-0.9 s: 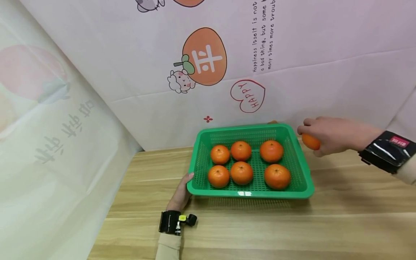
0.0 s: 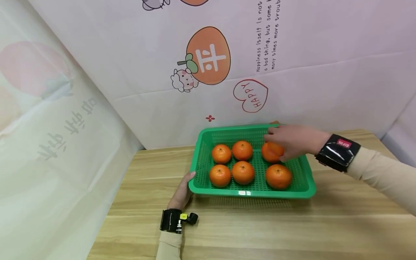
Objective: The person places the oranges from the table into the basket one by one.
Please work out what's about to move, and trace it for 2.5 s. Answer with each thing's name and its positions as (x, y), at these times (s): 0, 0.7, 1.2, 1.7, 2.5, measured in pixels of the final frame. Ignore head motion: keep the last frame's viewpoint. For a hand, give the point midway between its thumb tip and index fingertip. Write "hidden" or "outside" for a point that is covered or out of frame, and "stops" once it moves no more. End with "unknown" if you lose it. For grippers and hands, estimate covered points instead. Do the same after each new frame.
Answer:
orange: (278, 147) (260, 154) (259, 157) (257, 164) hidden
right hand: (276, 151) (259, 157) (258, 161) (256, 169) unknown

